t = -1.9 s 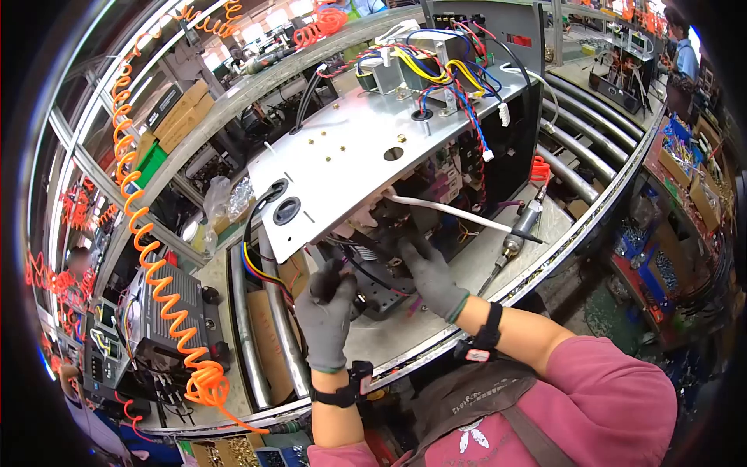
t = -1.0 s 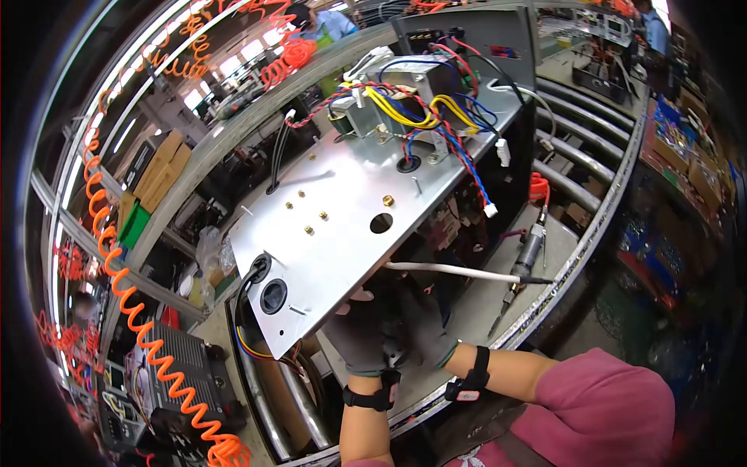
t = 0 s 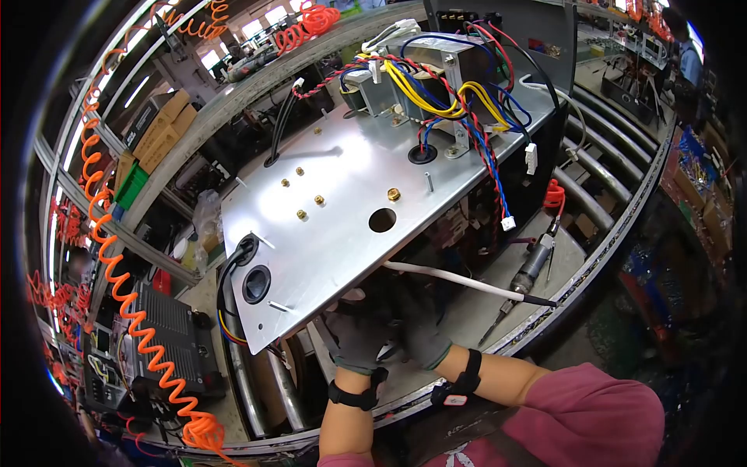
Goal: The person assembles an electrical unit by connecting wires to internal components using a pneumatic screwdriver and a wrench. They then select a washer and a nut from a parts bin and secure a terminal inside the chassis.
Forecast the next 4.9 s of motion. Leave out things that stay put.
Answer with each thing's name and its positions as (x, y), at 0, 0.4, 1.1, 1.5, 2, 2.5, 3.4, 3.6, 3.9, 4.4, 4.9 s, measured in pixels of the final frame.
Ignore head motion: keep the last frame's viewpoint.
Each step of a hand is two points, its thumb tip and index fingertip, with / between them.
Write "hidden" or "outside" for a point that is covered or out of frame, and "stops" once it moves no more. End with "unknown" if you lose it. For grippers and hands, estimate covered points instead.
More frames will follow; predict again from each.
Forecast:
left hand: (373, 297)/(371, 274) (379, 294)/(364, 270) (372, 291)/(368, 279) (365, 289)/(359, 285) (365, 292)/(358, 287) (365, 326)/(362, 305) (355, 300)/(354, 294) (362, 296)/(348, 282) (359, 293)/(344, 282) (366, 293)/(356, 278) (361, 302)/(349, 277)
right hand: (391, 292)/(388, 280) (389, 303)/(386, 279) (385, 307)/(379, 274) (383, 307)/(380, 275) (382, 312)/(378, 278) (382, 301)/(383, 283) (382, 310)/(380, 293) (378, 313)/(377, 298) (383, 310)/(382, 299) (382, 315)/(384, 298) (375, 312)/(374, 289)

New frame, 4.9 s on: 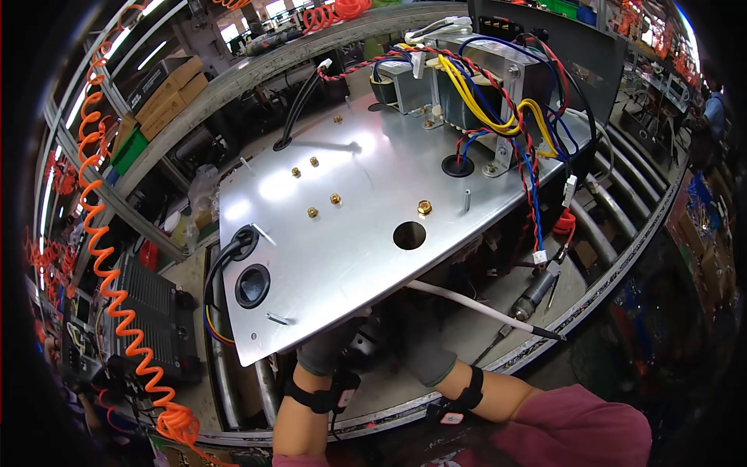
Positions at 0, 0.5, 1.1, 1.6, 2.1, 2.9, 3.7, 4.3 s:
pneumatic screwdriver: (536, 291) (536, 291) (536, 291) (536, 291) (536, 291) (543, 359) (495, 363) (492, 357)
left hand: (358, 307)/(349, 281) (355, 307)/(361, 294) (369, 307)/(360, 290) (367, 294)/(358, 283) (358, 293)/(361, 284) (359, 293)/(360, 275) stops
right hand: (373, 321)/(374, 296) (371, 322)/(376, 306) (380, 324)/(380, 299) (375, 327)/(376, 295) (442, 346)/(433, 328) (534, 379)/(547, 355) (479, 376)/(493, 357) (476, 372)/(491, 352)

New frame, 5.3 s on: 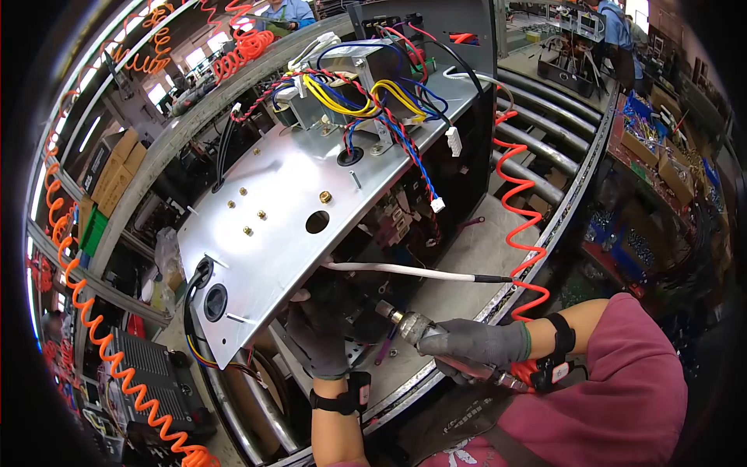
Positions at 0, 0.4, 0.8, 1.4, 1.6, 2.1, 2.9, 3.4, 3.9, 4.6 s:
left hand: (302, 297)/(311, 280) (302, 290)/(303, 280) (309, 276)/(308, 269) (316, 295)/(304, 274) (317, 294)/(305, 273) (317, 301)/(312, 290) (418, 351)/(410, 347) (416, 341)/(409, 336) (392, 356)/(383, 350) (410, 353)/(403, 346)
right hand: (421, 346)/(429, 360) (420, 347)/(438, 356) (421, 352)/(429, 346) (429, 356)/(427, 336) (427, 360)/(424, 338) (425, 357)/(424, 342) (435, 328)/(426, 325) (435, 336)/(422, 331) (422, 353)/(424, 344) (422, 355)/(418, 344)

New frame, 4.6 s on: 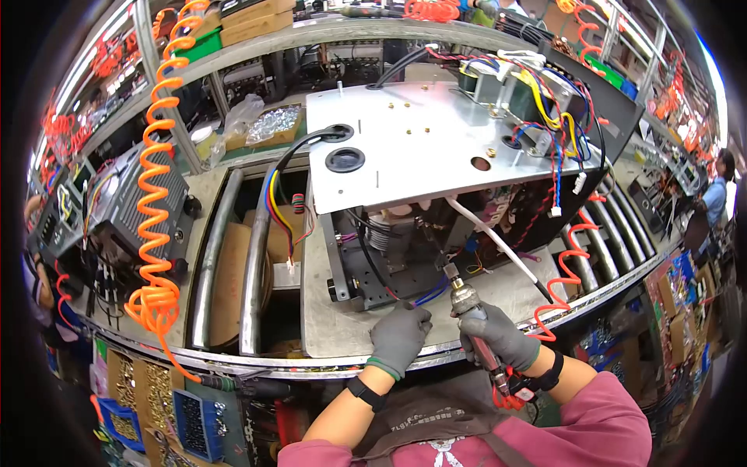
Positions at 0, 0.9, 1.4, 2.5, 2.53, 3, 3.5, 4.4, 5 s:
left hand: (428, 325)/(425, 317) (416, 223)/(410, 216) (406, 227)/(404, 215) (406, 224)/(400, 208) (409, 223)/(403, 205) (432, 220)/(425, 200) (417, 206)/(429, 198) (421, 225)/(415, 206) (419, 226)/(416, 207)

